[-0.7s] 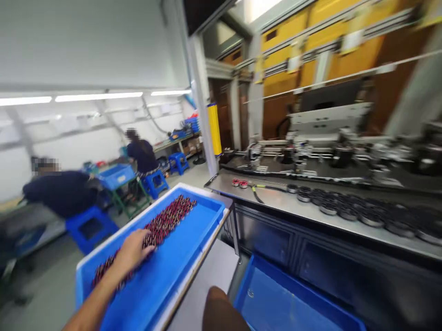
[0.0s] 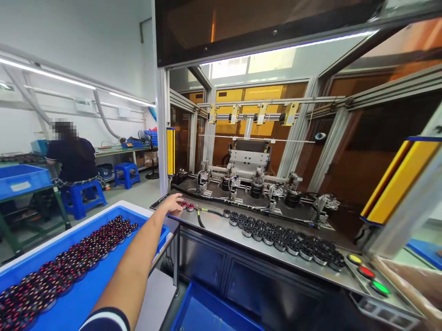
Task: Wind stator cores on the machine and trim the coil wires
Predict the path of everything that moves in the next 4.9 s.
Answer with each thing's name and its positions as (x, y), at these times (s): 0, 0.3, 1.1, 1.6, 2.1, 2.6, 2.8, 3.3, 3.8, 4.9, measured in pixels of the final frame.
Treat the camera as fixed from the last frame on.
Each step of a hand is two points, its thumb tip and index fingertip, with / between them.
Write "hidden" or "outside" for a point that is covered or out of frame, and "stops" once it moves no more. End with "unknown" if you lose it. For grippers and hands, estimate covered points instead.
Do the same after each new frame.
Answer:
red-wound stator core: (182, 205) (175, 198) outside outside outside outside outside outside outside outside
left hand: (187, 198)/(186, 195) (183, 192)/(182, 189) outside outside outside outside outside outside outside outside

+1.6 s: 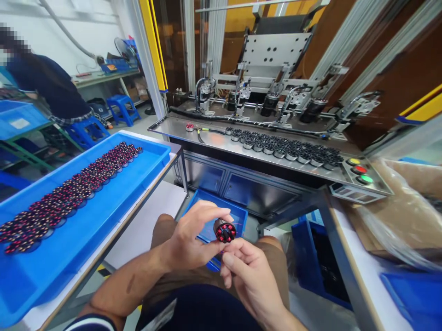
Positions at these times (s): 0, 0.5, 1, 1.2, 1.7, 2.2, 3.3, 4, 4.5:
red-wound stator core: (224, 231) (230, 238) (229, 237) (234, 244) (229, 241) (229, 249) (225, 246) (226, 246) (229, 248)
left hand: (229, 236)/(231, 210) (233, 259)/(238, 217) (232, 258)/(228, 213) (233, 260)/(235, 220) (229, 266)/(237, 228) (236, 255)/(238, 236) (231, 257)/(231, 233) (227, 256)/(235, 234) (232, 265)/(237, 237)
right hand: (223, 254)/(225, 256) (240, 237)/(247, 260) (258, 275)/(259, 265) (240, 251)/(250, 258) (246, 246)/(245, 259) (242, 247)/(240, 252) (244, 248)/(243, 260) (244, 247)/(241, 255) (247, 262)/(249, 245)

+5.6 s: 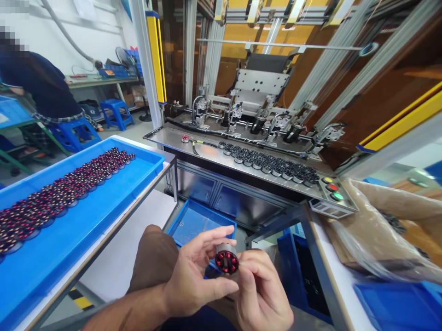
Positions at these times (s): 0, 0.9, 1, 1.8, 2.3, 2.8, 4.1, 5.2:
left hand: (237, 286)/(225, 233) (212, 274)/(218, 240) (222, 274)/(228, 255) (231, 281)/(233, 247) (221, 273)/(235, 256) (231, 273)/(236, 269) (231, 272)/(226, 260) (209, 239)/(223, 236)
right hand: (243, 262)/(236, 270) (243, 260)/(237, 270) (244, 266)/(237, 272) (232, 256)/(231, 273) (235, 254)/(235, 275) (247, 271)/(238, 273) (236, 262)/(232, 262) (243, 260)/(234, 276)

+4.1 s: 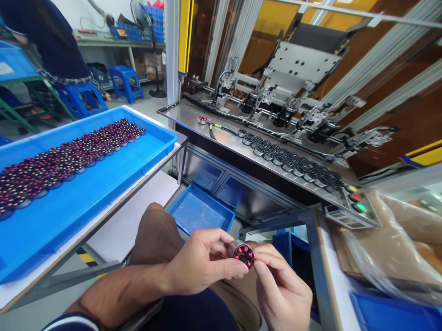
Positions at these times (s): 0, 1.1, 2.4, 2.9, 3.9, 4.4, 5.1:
red-wound stator core: (242, 255) (248, 265) (257, 248) (250, 232) (246, 244) (245, 247) (239, 259)
left hand: (250, 269)/(242, 255) (235, 233)/(245, 232) (258, 270)/(253, 233) (251, 250)/(243, 229) (249, 258)/(256, 232) (250, 262)/(257, 237) (237, 270)/(255, 249)
right hand: (254, 259)/(249, 258) (273, 263)/(263, 279) (281, 241)/(276, 262) (261, 247)/(250, 274) (261, 265)/(265, 257) (280, 248)/(271, 263) (263, 260)/(271, 278)

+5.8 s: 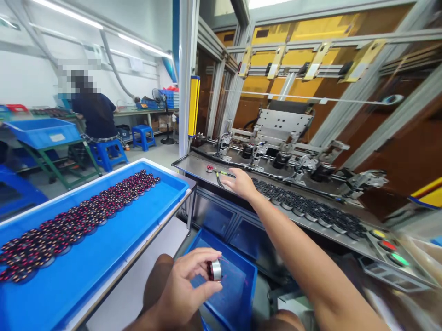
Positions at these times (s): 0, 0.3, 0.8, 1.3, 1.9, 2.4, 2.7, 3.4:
green and black wire cutters: (220, 176) (220, 175) (244, 171) outside outside outside outside outside
red-wound stator core: (215, 270) (194, 257) (197, 258) (237, 280) (252, 305) (259, 318) (258, 318) (260, 325)
left hand: (222, 284)/(221, 258) (198, 270)/(197, 251) (200, 270)/(201, 257) (239, 290)/(241, 277) (255, 316)/(257, 299) outside/(265, 310) outside/(266, 314) outside/(266, 307)
right hand: (224, 178)/(227, 170) (219, 179)/(223, 174) (246, 165)/(236, 172) outside/(251, 323) outside/(261, 324) outside/(263, 323) outside/(261, 319) outside/(269, 325)

